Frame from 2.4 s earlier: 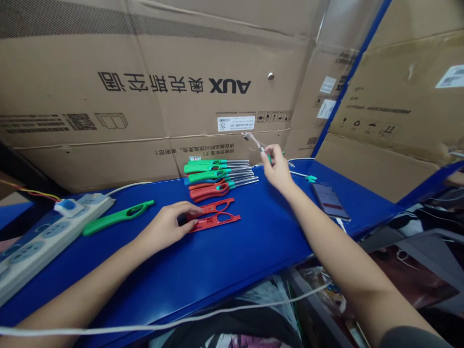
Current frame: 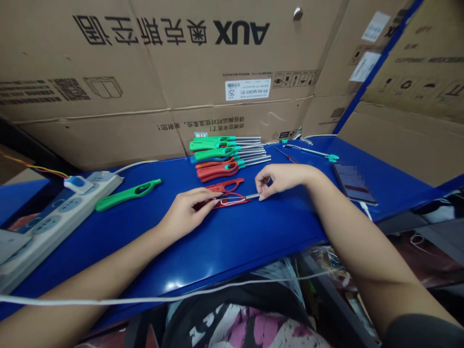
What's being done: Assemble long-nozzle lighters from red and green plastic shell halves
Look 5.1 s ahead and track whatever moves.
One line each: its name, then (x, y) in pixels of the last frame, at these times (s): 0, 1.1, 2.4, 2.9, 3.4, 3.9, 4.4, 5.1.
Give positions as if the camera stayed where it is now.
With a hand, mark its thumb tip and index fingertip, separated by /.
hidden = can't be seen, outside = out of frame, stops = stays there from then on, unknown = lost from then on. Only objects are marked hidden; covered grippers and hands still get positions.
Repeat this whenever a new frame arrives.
red lighter shell half: (225, 202) (220, 204) (222, 203) (216, 205) (214, 207) stops
metal nozzle tube with green tip and wires: (253, 196) (249, 198) (247, 197) (241, 200) (230, 204) stops
left hand: (219, 201)/(225, 196) (219, 199)/(219, 200) (218, 200)/(219, 199) (216, 201)/(219, 200) (215, 201)/(218, 202) stops
right hand: (261, 201)/(263, 196) (257, 199)/(261, 197) (251, 203)/(257, 197) (241, 202)/(258, 193) (234, 206)/(233, 202) (232, 207)/(232, 201) (234, 209)/(240, 205) (234, 209)/(239, 205)

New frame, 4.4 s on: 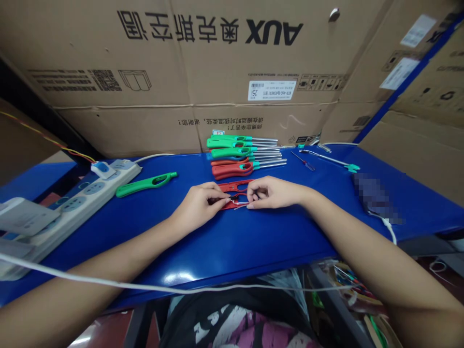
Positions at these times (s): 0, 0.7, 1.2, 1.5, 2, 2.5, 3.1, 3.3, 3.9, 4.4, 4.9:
left hand: (230, 199)/(232, 200) (229, 200)/(232, 202) (228, 204)/(225, 208) (229, 209)/(225, 209) (229, 211)/(233, 203) (230, 212)/(236, 209) (228, 213)/(243, 206) stops
right hand: (248, 209)/(253, 206) (247, 209)/(252, 206) (247, 209)/(253, 205) (246, 210)/(252, 206) (245, 204)/(249, 201) (246, 205)/(247, 201) (248, 203)/(249, 202) (248, 203)/(248, 204) (249, 208)/(246, 203) (249, 209)/(244, 206) (249, 209)/(241, 206)

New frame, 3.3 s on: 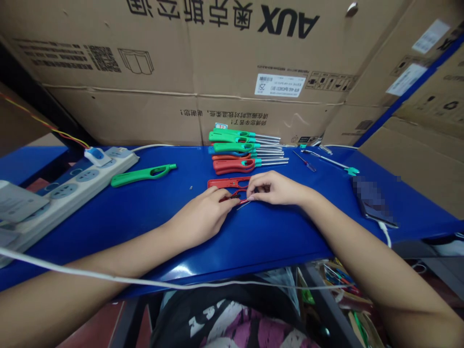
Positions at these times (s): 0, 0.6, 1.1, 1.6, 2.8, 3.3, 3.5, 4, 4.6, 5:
metal nozzle tube with green tip and wires: (246, 202) (248, 201) (247, 200) (247, 200) (249, 201) (277, 194) stops
right hand: (249, 200)/(249, 201) (250, 205)/(247, 200) (250, 206)/(245, 203) (250, 206)/(241, 203) (253, 197)/(255, 201) (299, 150)/(295, 147) (311, 146)/(308, 142) (317, 149)/(321, 146) (341, 166)/(348, 164) (338, 170)/(346, 171)

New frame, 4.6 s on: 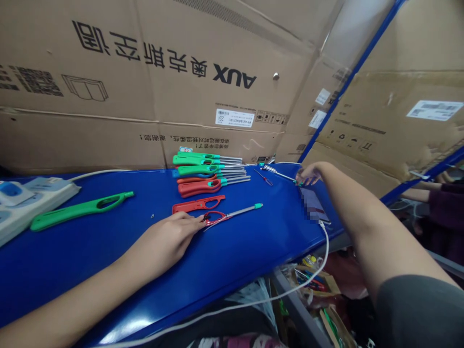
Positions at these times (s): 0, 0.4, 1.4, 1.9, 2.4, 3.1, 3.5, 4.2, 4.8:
red lighter shell half: (210, 218) (210, 218) (205, 224) (197, 228) (195, 228) (193, 228) (192, 229) (194, 229) (196, 226)
small green plastic trigger: (298, 182) (297, 181) (247, 197) (217, 215) (207, 221) (206, 222) stops
left hand: (197, 230)/(210, 226) (196, 230)/(210, 226) (192, 236)/(205, 221) (202, 233)/(205, 221) (203, 233)/(201, 225) (204, 232)/(200, 225) (203, 232)/(200, 224) (206, 233)/(203, 225) (204, 228)/(199, 233)
right hand: (290, 180)/(294, 178) (289, 184)/(294, 184) (242, 196)/(253, 197) (225, 216)/(225, 216) (216, 221)/(217, 223) (213, 222)/(217, 224) (214, 224)/(216, 228) (212, 228)/(204, 216) (210, 229)/(209, 227)

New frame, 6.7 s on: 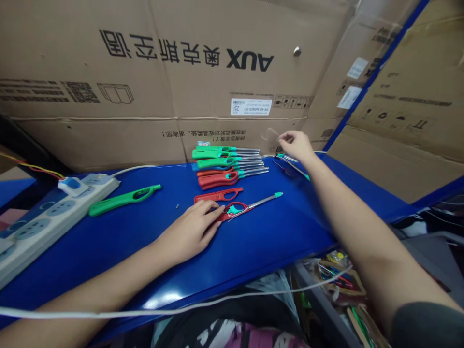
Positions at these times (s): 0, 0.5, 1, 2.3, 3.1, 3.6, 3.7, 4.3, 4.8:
clear plastic gas tank: hidden (295, 151) (222, 182) (215, 198) (215, 199) (216, 200) (217, 200) (216, 204) (214, 204)
left hand: (219, 221)/(228, 212) (220, 221)/(230, 213) (215, 209)/(226, 196) (216, 204)/(218, 200) (222, 203)/(216, 205) (222, 205)/(218, 205) (222, 206)/(218, 206) (220, 209)/(219, 205) (219, 207)/(220, 202)
right hand: (281, 142)/(278, 142) (287, 149)/(293, 155) (226, 189)/(230, 184) (230, 213)/(227, 204) (235, 221)/(229, 220) (237, 221)/(234, 223) (235, 218)/(234, 219) (229, 204)/(227, 205) (228, 199)/(228, 202)

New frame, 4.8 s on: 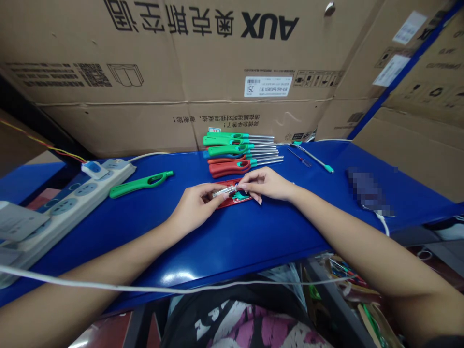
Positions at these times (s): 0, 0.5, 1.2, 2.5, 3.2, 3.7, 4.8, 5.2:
left hand: (230, 195)/(230, 190) (230, 193)/(231, 190) (231, 196)/(232, 193) (233, 196)/(235, 193) (233, 196)/(236, 193) (233, 196)/(235, 194) (230, 201)/(227, 200) (228, 201)/(231, 200)
right hand: (239, 187)/(239, 191) (238, 187)/(239, 190) (238, 187)/(240, 191) (238, 185)/(243, 190) (236, 187)/(243, 190) (236, 185)/(244, 189) (242, 172)/(247, 183) (240, 185)/(242, 182)

